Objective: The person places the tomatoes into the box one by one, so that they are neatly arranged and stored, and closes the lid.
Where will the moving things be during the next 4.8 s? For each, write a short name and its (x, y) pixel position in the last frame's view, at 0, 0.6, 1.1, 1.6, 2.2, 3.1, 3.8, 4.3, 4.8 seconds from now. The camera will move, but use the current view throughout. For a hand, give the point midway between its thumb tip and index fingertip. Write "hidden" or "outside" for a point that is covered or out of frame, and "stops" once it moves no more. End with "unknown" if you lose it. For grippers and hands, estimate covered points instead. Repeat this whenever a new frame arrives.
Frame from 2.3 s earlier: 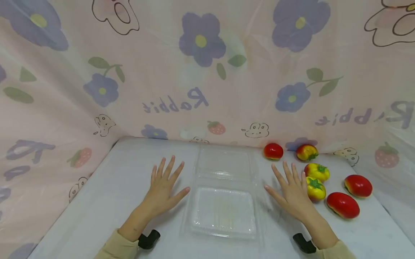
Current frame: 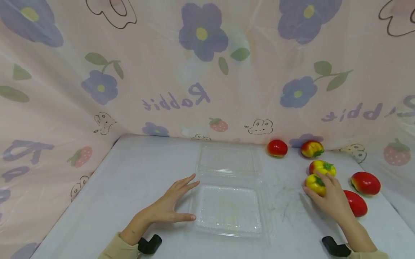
yellow-red tomato: (315, 186) (315, 187) (307, 188) (295, 186) (287, 181) (271, 171) (251, 174) (244, 176) (232, 179)
right hand: (314, 181) (316, 186) (307, 188) (294, 187) (287, 180) (272, 171) (251, 176) (242, 178) (231, 180)

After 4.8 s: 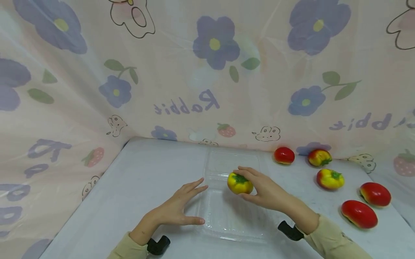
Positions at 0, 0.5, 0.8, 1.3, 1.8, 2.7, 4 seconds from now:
yellow-red tomato: (240, 183) (230, 187) (226, 189) (219, 195) stops
right hand: (239, 185) (228, 190) (223, 192) (218, 197) (218, 198) (226, 188) (259, 169)

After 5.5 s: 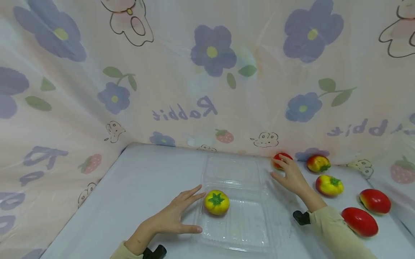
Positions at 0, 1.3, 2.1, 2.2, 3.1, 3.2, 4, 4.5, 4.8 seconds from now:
red-yellow tomato: (282, 161) (282, 161) (285, 162) (285, 162) (284, 163) (284, 163) (279, 167) (274, 170) (270, 171)
right hand: (275, 168) (279, 163) (283, 164) (283, 165) (284, 167) (283, 168) (277, 173) (273, 176) (270, 178)

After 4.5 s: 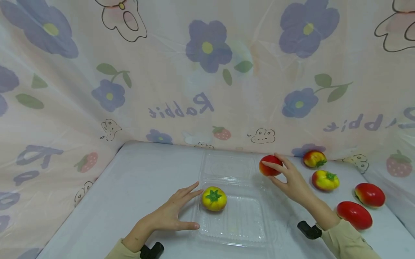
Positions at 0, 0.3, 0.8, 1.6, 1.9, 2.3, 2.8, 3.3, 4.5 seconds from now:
red-yellow tomato: (270, 165) (267, 167) (259, 172) (247, 184) (245, 188) (242, 194) (240, 199) (238, 202) (238, 199)
right hand: (270, 172) (266, 174) (258, 178) (247, 191) (245, 194) (242, 198) (240, 203) (238, 202) (239, 196)

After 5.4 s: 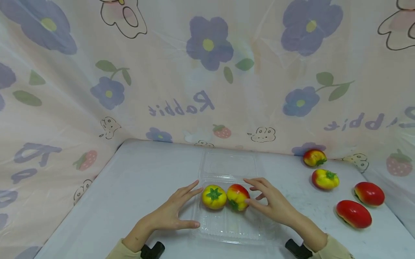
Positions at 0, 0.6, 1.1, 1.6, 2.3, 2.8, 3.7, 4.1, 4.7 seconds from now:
right hand: (247, 192) (258, 190) (270, 188) (284, 189) (304, 194) (319, 199) (338, 209) (344, 215) (344, 215)

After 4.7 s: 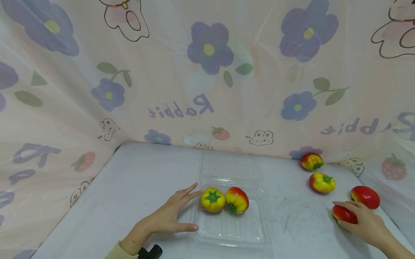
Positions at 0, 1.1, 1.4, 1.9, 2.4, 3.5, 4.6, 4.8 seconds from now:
red-yellow tomato: (346, 215) (318, 203) (311, 201) (303, 198) (294, 195) (271, 193) (257, 199) (257, 199)
right hand: (341, 218) (316, 201) (309, 198) (301, 196) (292, 192) (271, 191) (253, 202) (253, 201)

